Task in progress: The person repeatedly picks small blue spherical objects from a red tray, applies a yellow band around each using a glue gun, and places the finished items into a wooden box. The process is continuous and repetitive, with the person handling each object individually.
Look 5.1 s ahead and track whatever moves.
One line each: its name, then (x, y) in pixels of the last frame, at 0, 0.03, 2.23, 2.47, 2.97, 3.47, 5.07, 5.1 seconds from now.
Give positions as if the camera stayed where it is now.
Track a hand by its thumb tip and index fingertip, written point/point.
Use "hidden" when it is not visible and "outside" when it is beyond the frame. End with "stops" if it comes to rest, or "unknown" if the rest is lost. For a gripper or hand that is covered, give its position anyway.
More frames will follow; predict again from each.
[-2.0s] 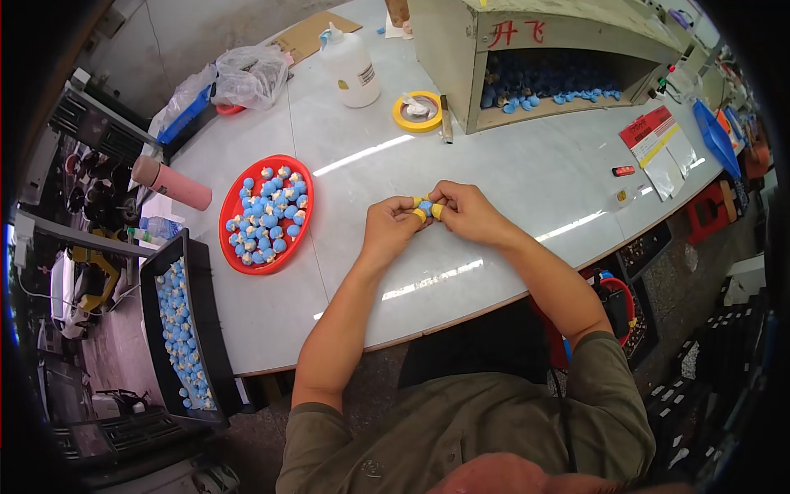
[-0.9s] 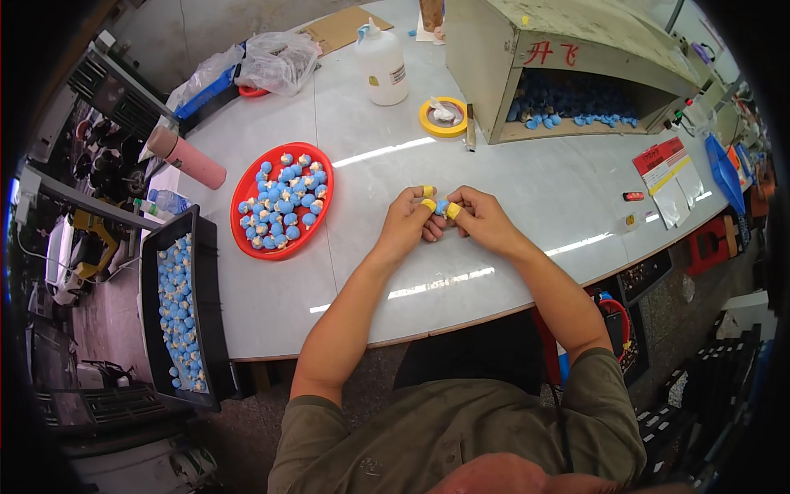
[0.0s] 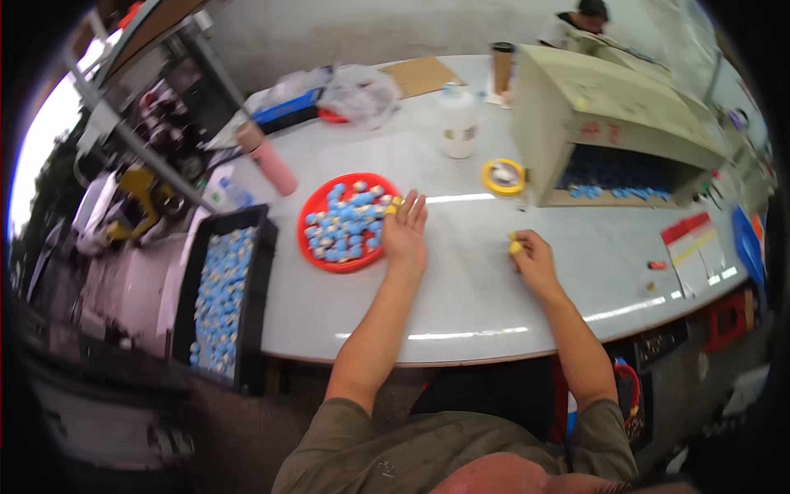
small clear glue bottle: (649, 288) (649, 288) (572, 256) (532, 269) (531, 286) (526, 286) stops
left hand: (388, 207)/(403, 195) (398, 209)/(412, 198) (494, 270)/(495, 263) (496, 271)/(499, 265) (502, 282)/(505, 275) (501, 281)/(505, 275) (496, 275)/(500, 271) (495, 275)/(500, 271)
right hand: (513, 244)/(510, 239) (515, 243)/(512, 237) (568, 262)/(576, 246) (524, 273)/(529, 255) (523, 285)/(528, 275) (518, 286)/(524, 276) stops

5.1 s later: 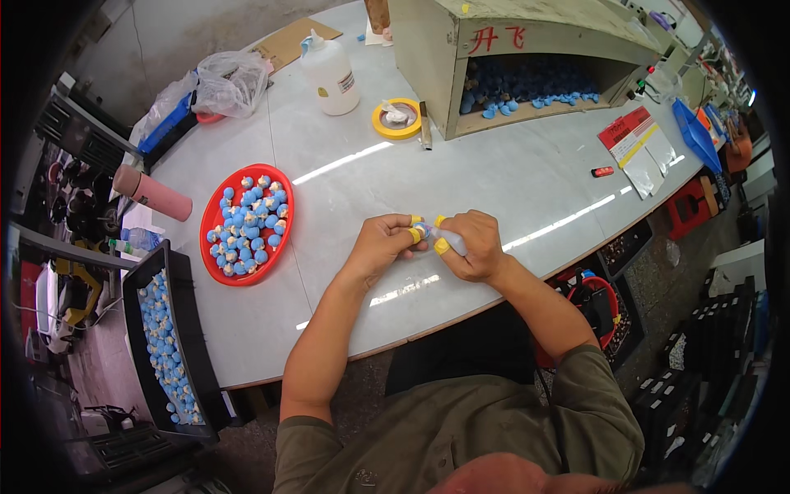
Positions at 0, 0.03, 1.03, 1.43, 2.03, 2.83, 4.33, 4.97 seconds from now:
small clear glue bottle: (451, 240) (451, 239) (459, 239) (464, 226) (594, 191) (587, 191) stops
small blue and white toy figure: (421, 231) (421, 231) (418, 228) (417, 226) (418, 220) (410, 218) (407, 204) (409, 206)
small blue toy cap: hidden hidden hidden hidden hidden (495, 111) (412, 200) (413, 204)
left hand: (417, 231)/(422, 223) (417, 230)/(422, 223) (418, 227)/(421, 222) (413, 226)/(419, 219) (414, 220)/(416, 211) (410, 220)/(409, 210) (399, 208)/(404, 198) (403, 208)/(405, 200)
right hand: (442, 240)/(446, 230) (442, 240)/(446, 230) (447, 239)/(452, 229) (453, 228)/(461, 213) (582, 185)/(588, 180) (503, 119)/(509, 108) (420, 208)/(415, 190) (424, 209)/(416, 194)

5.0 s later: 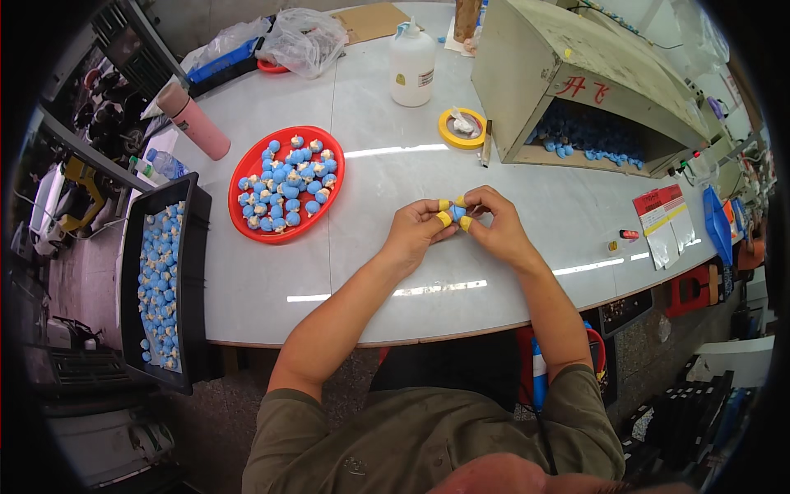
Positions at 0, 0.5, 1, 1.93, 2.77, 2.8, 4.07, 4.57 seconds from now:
right hand: (469, 221)/(466, 204) (469, 221)/(465, 209) (468, 222)/(464, 209) (462, 203)/(464, 215) (469, 204)/(474, 217) (469, 204)/(474, 217) (470, 205)/(474, 218) (477, 199)/(473, 204)

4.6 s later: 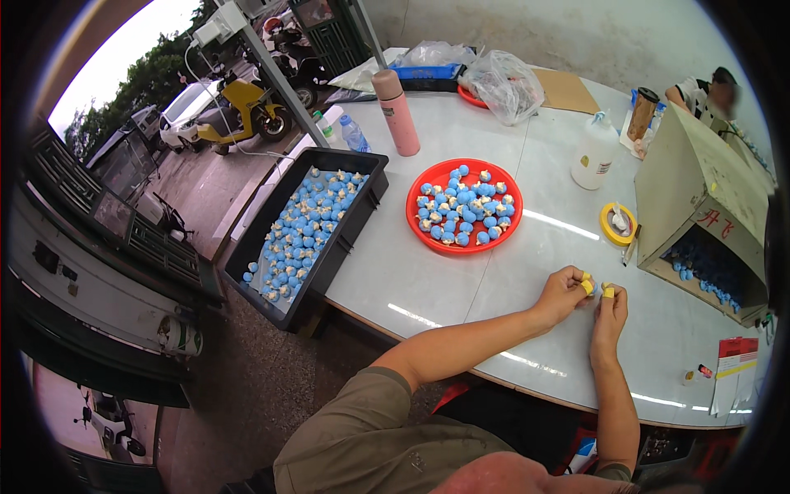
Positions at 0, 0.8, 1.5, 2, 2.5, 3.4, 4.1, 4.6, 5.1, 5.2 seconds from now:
left hand: (591, 282)/(590, 282) (583, 286)/(586, 286) (582, 291)/(584, 290) (578, 296)/(581, 294) (581, 284)/(582, 291) (582, 292)/(583, 291) (477, 199)/(493, 188) (408, 211)/(386, 202) (421, 208)/(426, 208) (432, 216)/(439, 212)
right hand: (609, 289)/(603, 293) (595, 291)/(593, 286) (591, 297)/(591, 295) (588, 303)/(589, 299) (590, 295)/(587, 293) (589, 300)/(588, 293) (607, 284)/(608, 275) (600, 279)/(601, 272) stops

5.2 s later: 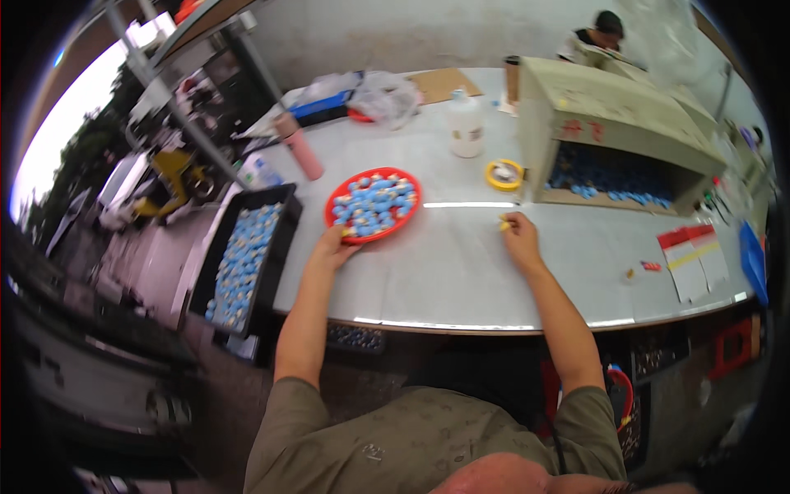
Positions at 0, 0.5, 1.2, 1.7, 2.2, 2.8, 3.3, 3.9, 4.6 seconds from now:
red round tray: (373, 205) (274, 206) (197, 269) (192, 209) (368, 221) (380, 223) stops
small blue and white toy figure: hidden hidden hidden hidden hidden hidden hidden (523, 233) (493, 256)
heap of blue and white toy figures: (373, 205) (283, 198) (211, 274) hidden hidden hidden hidden hidden hidden
left hand: (344, 223)/(351, 220) (246, 243)/(252, 231) (179, 289)/(171, 284) (180, 258)/(168, 245) (334, 244)/(339, 229) (441, 239)/(440, 220) (488, 248)/(492, 243) (496, 237)/(508, 251) (497, 257)/(498, 252)
right hand: (503, 224)/(502, 219) (508, 223)/(506, 218) (510, 223)/(507, 219) (510, 225)/(509, 221) (499, 227)/(499, 221) (534, 209)/(534, 201) (572, 197)/(581, 191) (528, 247)/(531, 231) (631, 284)/(653, 285)

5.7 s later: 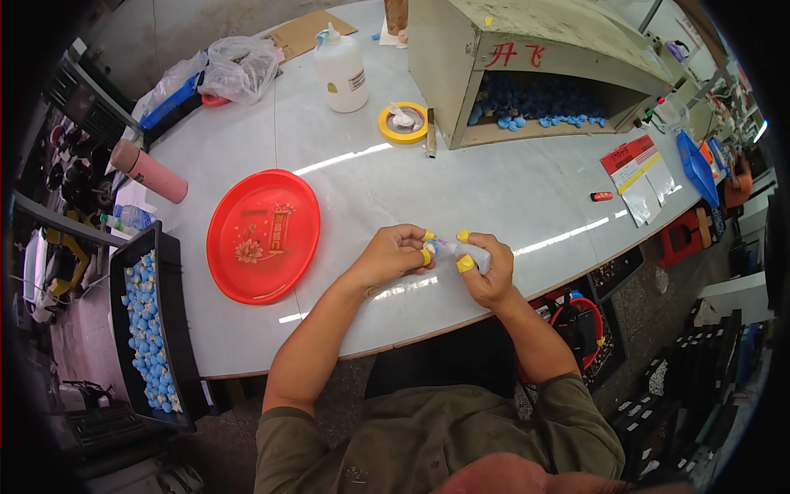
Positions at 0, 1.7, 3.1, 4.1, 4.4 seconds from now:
small clear glue bottle: (470, 256) (459, 266) (603, 221) stops
small blue and white toy figure: (431, 249) (424, 247) (424, 238) (401, 212) (400, 215)
small blue toy cap: hidden hidden hidden (446, 180) (412, 215)
left hand: (429, 254)/(433, 241) (426, 248)/(427, 238) (426, 243)/(424, 230) (405, 216)/(398, 209) (403, 216)/(399, 209)
right hand: (460, 255)/(467, 241) (447, 266)/(453, 255) (590, 221)/(600, 216) (456, 179)/(449, 174) (418, 215)/(413, 209)

